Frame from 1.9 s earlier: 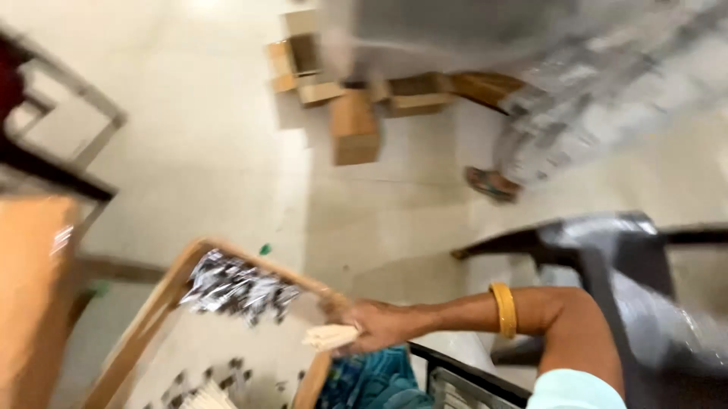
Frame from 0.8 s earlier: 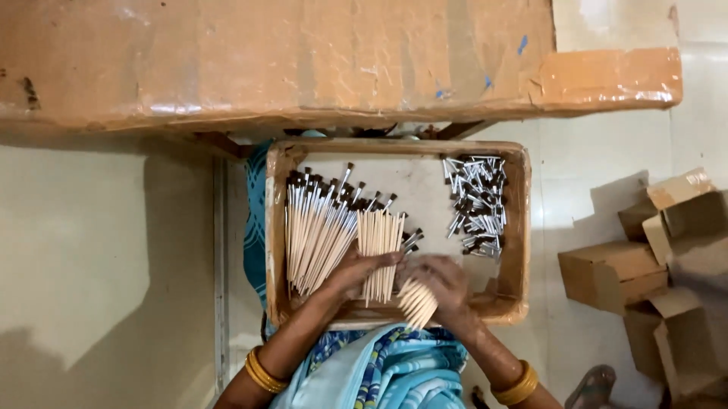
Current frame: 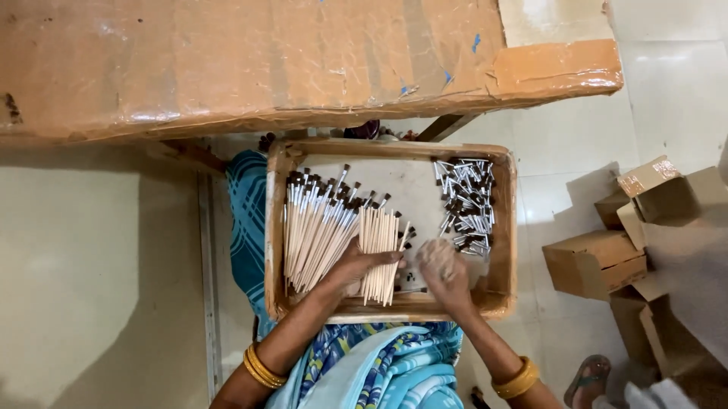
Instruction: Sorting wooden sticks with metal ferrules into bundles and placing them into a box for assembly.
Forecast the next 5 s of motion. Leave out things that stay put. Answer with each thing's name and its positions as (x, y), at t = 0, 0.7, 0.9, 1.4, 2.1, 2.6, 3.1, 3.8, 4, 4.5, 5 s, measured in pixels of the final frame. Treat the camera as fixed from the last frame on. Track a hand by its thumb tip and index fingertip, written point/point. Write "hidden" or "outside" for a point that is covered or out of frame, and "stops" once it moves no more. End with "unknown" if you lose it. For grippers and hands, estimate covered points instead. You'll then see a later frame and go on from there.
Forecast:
bundle of plain wooden sticks: (438, 260) (394, 289) (396, 288) (397, 249) (406, 277) (409, 248) (392, 301) (419, 264) (386, 300) (399, 260) (405, 261)
bundle of plain wooden sticks: (380, 253) (359, 254) (356, 254) (356, 264) (357, 266) (364, 265) (357, 265) (354, 266) (356, 260) (356, 269) (357, 269)
left hand: (395, 256)/(387, 237) (376, 257)/(370, 242) (369, 255)/(341, 245) (375, 267)/(369, 253) (372, 259)/(366, 251) (381, 264)/(356, 248) (374, 264)/(365, 252) (372, 261)/(351, 250) (374, 261)/(368, 253) (369, 280)/(375, 251) (367, 273)/(370, 260)
right hand: (418, 262)/(419, 250) (390, 286)/(375, 272) (382, 283)/(378, 266) (375, 254)/(376, 252) (396, 280)/(393, 265) (392, 253)/(390, 250) (387, 291)/(375, 281) (405, 272)/(404, 257) (382, 297)/(375, 277) (378, 265)/(377, 252) (387, 268)/(384, 257)

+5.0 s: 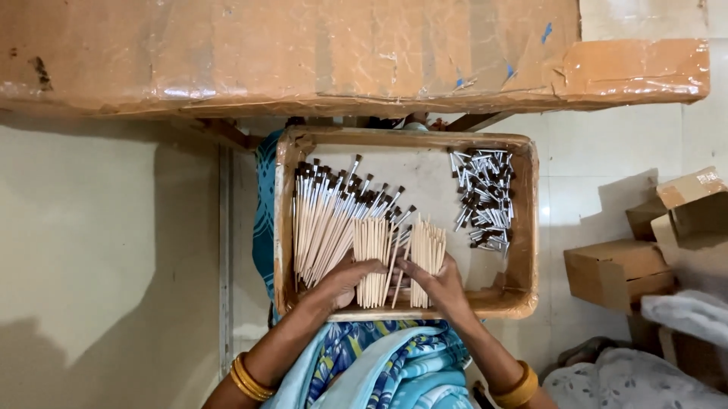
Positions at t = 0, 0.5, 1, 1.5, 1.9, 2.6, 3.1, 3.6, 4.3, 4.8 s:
bundle of plain wooden sticks: (425, 259) (410, 290) (409, 287) (416, 251) (433, 256) (433, 262) (408, 294) (436, 254) (398, 306) (403, 294)
left hand: (384, 267)/(388, 253) (379, 279)/(396, 250) (377, 275)/(383, 251) (389, 277)/(386, 246) (388, 275)/(396, 248) (384, 272)/(395, 253) (380, 281)/(395, 252) (390, 275)/(391, 248) (376, 268)/(396, 249) (379, 274)/(393, 246)
right hand: (406, 264)/(404, 253) (405, 296)/(388, 269) (411, 290)/(391, 273) (398, 257)/(398, 249) (412, 261)/(411, 249) (412, 272)/(408, 255) (404, 295)/(395, 272) (416, 262)/(414, 250) (396, 294)/(398, 275) (406, 289)/(388, 273)

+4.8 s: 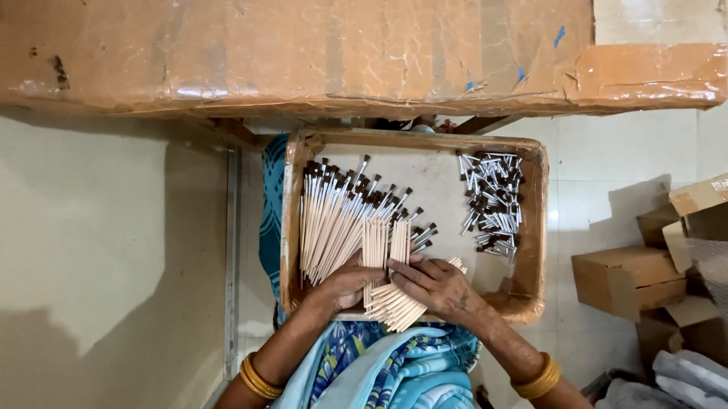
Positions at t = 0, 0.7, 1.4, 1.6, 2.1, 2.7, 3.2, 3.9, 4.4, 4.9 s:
bundle of plain wooden sticks: (412, 295) (417, 300) (430, 256) (406, 297) (420, 252) (446, 248) (456, 267) (418, 297) (444, 253) (412, 298)
bundle of plain wooden sticks: (380, 257) (381, 262) (381, 261) (382, 252) (383, 262) (375, 264) (392, 253) (398, 248) (399, 257) (399, 246)
left hand: (389, 275)/(403, 248) (397, 276)/(410, 248) (394, 271)/(406, 239) (391, 275)/(411, 241) (395, 273)/(393, 249) (391, 273)/(404, 241) (402, 255)/(417, 234) (409, 264)/(422, 245) (410, 270)/(413, 251) (406, 271)/(426, 244)
right hand: (414, 291)/(397, 274) (416, 293)/(410, 272) (408, 269)/(414, 245) (400, 295)/(402, 268) (399, 262)/(401, 250) (425, 258)/(427, 240) (435, 281)/(436, 269) (419, 286)/(411, 271) (419, 260)/(426, 240) (411, 287)/(414, 264)

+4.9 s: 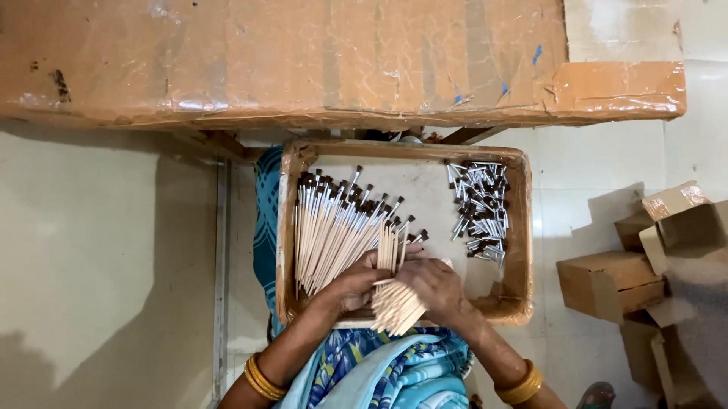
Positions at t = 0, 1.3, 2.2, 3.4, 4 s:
bundle of plain wooden sticks: (404, 302) (407, 299) (400, 271) (513, 56) (462, 33)
bundle of plain wooden sticks: (389, 252) (382, 257) (371, 278) hidden hidden
left hand: (397, 276)/(415, 249) (393, 282)/(414, 253) (381, 271)/(397, 251) (528, 124)/outside (495, 60)/outside
right hand: (403, 291)/(404, 268) (400, 294)/(401, 273) (390, 287)/(400, 249) (462, 67)/(497, 10) (420, 84)/(416, 47)

